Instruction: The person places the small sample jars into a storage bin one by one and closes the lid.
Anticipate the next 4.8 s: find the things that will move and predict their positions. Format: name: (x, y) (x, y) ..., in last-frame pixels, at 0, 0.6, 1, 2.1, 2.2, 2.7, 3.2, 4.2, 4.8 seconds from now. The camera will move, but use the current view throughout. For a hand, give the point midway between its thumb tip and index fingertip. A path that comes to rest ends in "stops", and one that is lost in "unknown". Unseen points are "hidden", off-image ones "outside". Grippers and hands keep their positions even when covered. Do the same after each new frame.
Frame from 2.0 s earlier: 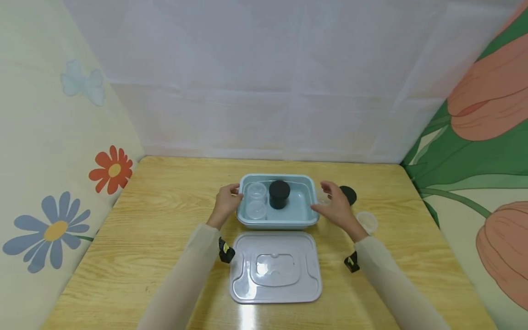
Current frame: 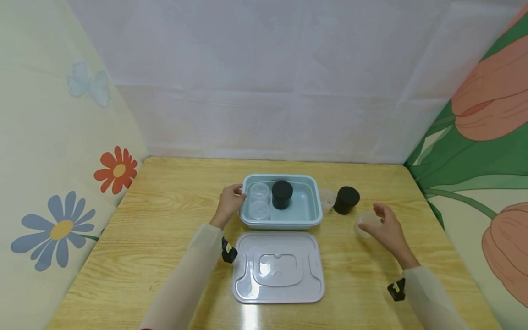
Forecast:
small clear plastic jar: (366, 224) (366, 224) (368, 223) (366, 219) (366, 218) (362, 213) (353, 209) (333, 197) (321, 196)
right hand: (359, 214) (357, 218) (357, 219) (353, 214) (353, 213) (349, 208) (341, 204) (321, 194) (308, 193)

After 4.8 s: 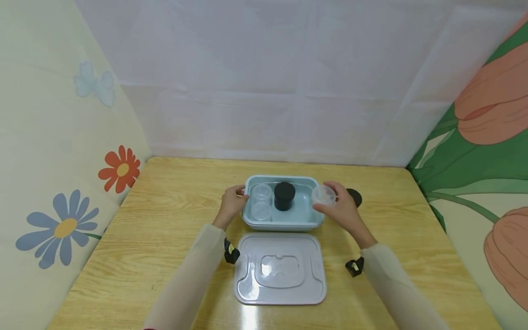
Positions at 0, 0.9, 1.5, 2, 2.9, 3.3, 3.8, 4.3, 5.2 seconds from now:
small clear plastic jar: (323, 197) (303, 203) (295, 206) (288, 208) (283, 211) stops
right hand: (310, 194) (290, 201) (281, 204) (276, 206) (271, 207) (271, 207) (273, 205) (281, 201) unknown

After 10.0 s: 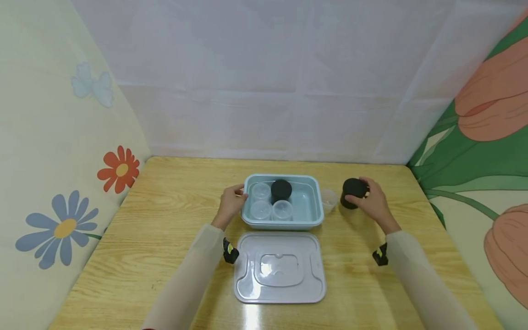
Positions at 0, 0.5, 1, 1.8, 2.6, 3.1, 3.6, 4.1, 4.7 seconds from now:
small black jar: (353, 192) (348, 188) (339, 185) (318, 180) (307, 185) (302, 194) stops
right hand: (345, 186) (339, 181) (331, 178) (309, 173) (298, 180) (300, 184) unknown

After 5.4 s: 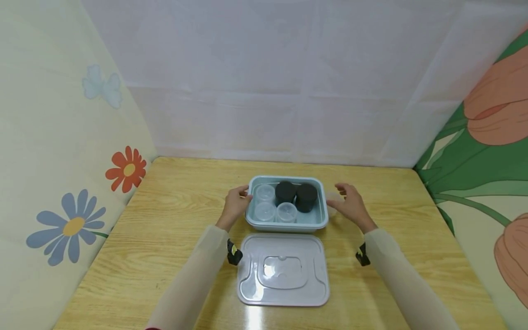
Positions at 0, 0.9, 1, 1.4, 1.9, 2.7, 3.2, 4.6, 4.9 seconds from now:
small clear plastic jar: (332, 202) (333, 201) (333, 201) (333, 200) (334, 198) (341, 191) (337, 187) (313, 199) (311, 204)
right hand: (323, 193) (321, 197) (321, 197) (321, 197) (324, 195) (329, 188) (324, 183) (299, 197) (298, 201)

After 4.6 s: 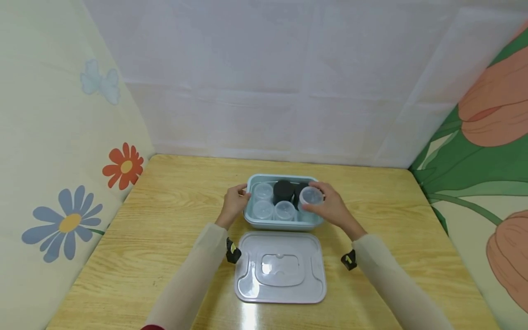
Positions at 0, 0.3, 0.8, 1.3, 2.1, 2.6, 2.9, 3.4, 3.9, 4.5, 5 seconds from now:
small clear plastic jar: (311, 198) (309, 202) (310, 205) (309, 206) (306, 213) stops
left hand: (240, 189) (240, 190) (240, 189) (240, 189) (240, 189) (235, 189) (233, 192) (227, 198) (220, 217) (220, 236) (226, 249)
right hand: (297, 195) (296, 199) (296, 203) (295, 203) (297, 204) (298, 202) (304, 201) (316, 202) (326, 215) (320, 235) (316, 249)

